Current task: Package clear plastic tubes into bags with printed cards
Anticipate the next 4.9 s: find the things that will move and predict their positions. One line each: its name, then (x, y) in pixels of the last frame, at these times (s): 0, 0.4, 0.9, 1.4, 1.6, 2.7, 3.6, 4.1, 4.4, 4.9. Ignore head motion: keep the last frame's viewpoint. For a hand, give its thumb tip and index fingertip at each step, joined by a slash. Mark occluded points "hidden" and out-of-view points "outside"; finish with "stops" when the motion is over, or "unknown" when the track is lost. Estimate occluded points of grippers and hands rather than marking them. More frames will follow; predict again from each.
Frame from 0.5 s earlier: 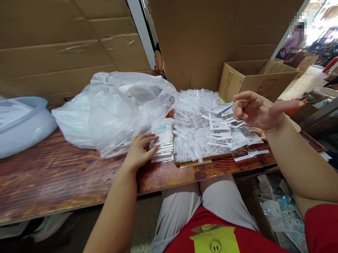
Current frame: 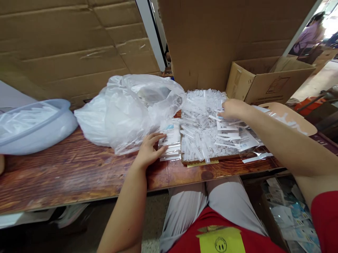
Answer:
clear bag with printed card: (171, 136) (171, 136) (171, 136) (171, 136) (171, 136) (168, 134) (174, 137) (178, 141) (185, 143) (222, 128)
small bunch of clear plastic tubes: hidden hidden hidden hidden (205, 102) (175, 121) (177, 144) (179, 162) (188, 166) (235, 141)
left hand: (167, 145)/(166, 136) (167, 145)/(166, 136) (167, 148)/(166, 138) (162, 146)/(165, 138) (160, 145)/(164, 137) (156, 143)/(161, 133) (170, 148)/(160, 140) (167, 155)/(151, 151) (177, 161)/(165, 155) (200, 169)/(194, 156)
right hand: (219, 115)/(224, 112) (235, 118)/(233, 120) (247, 111)/(243, 110) (210, 107)/(205, 100) (207, 110)/(204, 104) (179, 128)/(174, 126) (187, 151)/(176, 148) (193, 175)/(184, 142) (192, 184)/(187, 145) (232, 132)/(231, 129)

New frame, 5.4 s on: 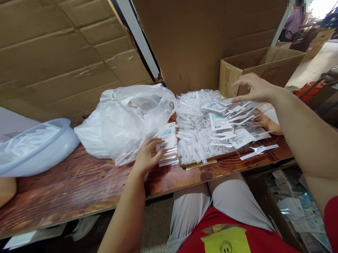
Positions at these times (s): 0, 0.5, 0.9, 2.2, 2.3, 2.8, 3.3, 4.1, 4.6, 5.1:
clear bag with printed card: (168, 141) (168, 141) (165, 142) (163, 139) (165, 139) (170, 140) (175, 147) (194, 143) (203, 144) (220, 151)
small bunch of clear plastic tubes: hidden (186, 109) (178, 120) (166, 141) (166, 145) (177, 148) (185, 158) (200, 160) (212, 161) (228, 177)
right hand: (229, 103)/(229, 91) (192, 117)/(189, 114) (182, 122)/(179, 118) (173, 139)/(164, 138) (175, 144)/(165, 146) (187, 150)/(174, 140) (190, 156)/(181, 140) (212, 162)/(201, 140) (233, 172)/(242, 151) (236, 177)/(227, 146)

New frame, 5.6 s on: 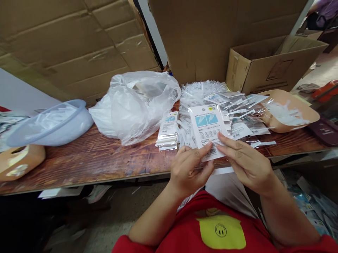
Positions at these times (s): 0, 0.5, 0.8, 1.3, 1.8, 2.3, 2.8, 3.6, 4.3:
clear bag with printed card: (211, 135) (235, 102) (230, 91) (237, 93) (230, 94) stops
clear bag with printed card: (168, 128) (168, 128) (168, 128) (168, 128) (168, 128) (168, 128) (166, 127) (155, 130) (156, 131)
small bunch of clear plastic tubes: hidden hidden hidden hidden hidden (181, 123) (179, 125) (158, 140) (173, 144)
left hand: (211, 158)/(216, 143) (186, 136)/(176, 121) (163, 128)/(161, 126) (163, 136)/(164, 127) (163, 138)/(164, 131) (163, 137)/(165, 131) (161, 139)/(165, 133) (155, 137)/(152, 132) (164, 137)/(158, 131)
right hand: (228, 158)/(215, 146) (228, 105)/(226, 100) (226, 94)/(229, 85) (238, 89)/(238, 87) (195, 111)/(193, 106) (188, 120)/(184, 121) (185, 127)/(180, 125) (171, 149)/(161, 147) (176, 151)/(164, 127)

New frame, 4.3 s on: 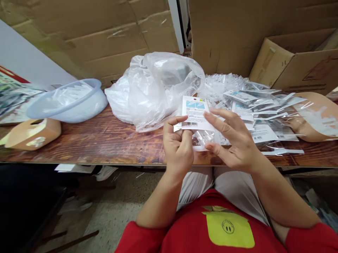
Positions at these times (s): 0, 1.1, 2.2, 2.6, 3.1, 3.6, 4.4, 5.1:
clear bag with printed card: (197, 120) (286, 82) (247, 88) stops
clear bag with printed card: hidden (184, 120) (184, 120) (184, 119) (183, 120) (180, 122) (174, 126) (174, 127)
small bunch of clear plastic tubes: hidden hidden (213, 91) (197, 127) (197, 126) (197, 125) (183, 140) (188, 135)
left hand: (191, 128)/(185, 121) (224, 133)/(227, 126) (177, 130)/(180, 122) (175, 123)/(180, 119) (173, 125)/(176, 120) (176, 128)/(174, 125) (178, 129)/(179, 126) (178, 130)/(180, 128)
right hand: (206, 146)/(200, 118) (270, 84)/(272, 80) (215, 99)/(211, 90) (201, 131)/(200, 135) (202, 135)/(198, 137) (205, 131)/(198, 128) (191, 160)/(186, 158) (188, 142)/(181, 122)

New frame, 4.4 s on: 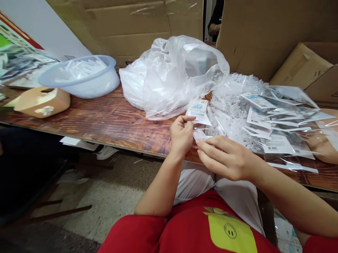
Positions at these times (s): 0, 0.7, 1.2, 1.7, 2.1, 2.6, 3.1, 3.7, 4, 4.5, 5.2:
clear bag with printed card: (198, 119) (202, 120) (228, 113) (270, 101) (262, 101) stops
clear bag with printed card: hidden hidden (197, 115) (197, 115) (197, 115) (195, 116) (195, 113) (198, 119) (203, 122) (205, 125) (273, 103)
small bunch of clear plastic tubes: (200, 136) (204, 131) (229, 135) hidden hidden hidden hidden hidden hidden hidden hidden
small bunch of clear plastic tubes: hidden hidden hidden hidden (227, 88) (236, 85) (249, 133) (235, 140) (205, 139) (208, 136) hidden
left hand: (192, 123)/(193, 120) (194, 124)/(197, 123) (216, 142)/(219, 132) (193, 122)/(196, 114) (188, 125)/(193, 113) (185, 126)/(192, 116) (182, 118)/(188, 111) (186, 128)/(187, 124) (194, 132)/(193, 127) (197, 133)/(195, 129) (207, 135)/(208, 120)
right hand: (205, 157)/(200, 155) (204, 138)/(200, 117) (233, 121)/(233, 120) (265, 110)/(270, 105) (234, 94)/(229, 87) (235, 87)/(235, 85) (241, 133)/(246, 131) (232, 148)/(237, 137) (215, 154)/(206, 147) (208, 146)/(209, 117) (274, 108)/(276, 107)

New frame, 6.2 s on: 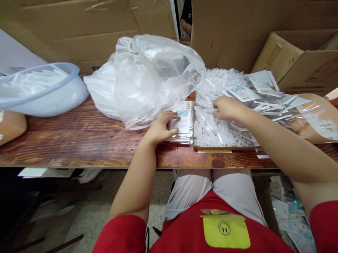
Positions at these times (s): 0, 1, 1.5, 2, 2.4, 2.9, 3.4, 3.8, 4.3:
clear bag with printed card: (182, 121) (178, 118) (183, 122) (186, 132) (193, 136) (199, 135) (267, 81) (261, 81) (261, 81)
clear bag with printed card: hidden hidden hidden (186, 114) (186, 114) (186, 114) (186, 114) (186, 114) (178, 116)
small bunch of clear plastic tubes: (212, 109) (220, 105) (187, 137) (190, 142) (198, 140) hidden hidden hidden hidden
small bunch of clear plastic tubes: hidden hidden hidden hidden hidden hidden hidden (213, 105) (218, 113)
left hand: (177, 129)/(180, 118) (170, 126)/(175, 117) (175, 130)/(176, 117) (181, 137)/(173, 120) (184, 136)/(170, 120) (200, 149)/(186, 126) (180, 129)/(183, 119) (173, 132)/(178, 119) (168, 122)/(175, 115)
right hand: (217, 113)/(215, 110) (222, 108)/(217, 106) (201, 153)/(188, 151) (204, 157)/(190, 158) (199, 149)/(193, 123) (203, 138)/(201, 132) (260, 87)/(266, 80) (222, 108)/(217, 111) (221, 115)/(221, 117)

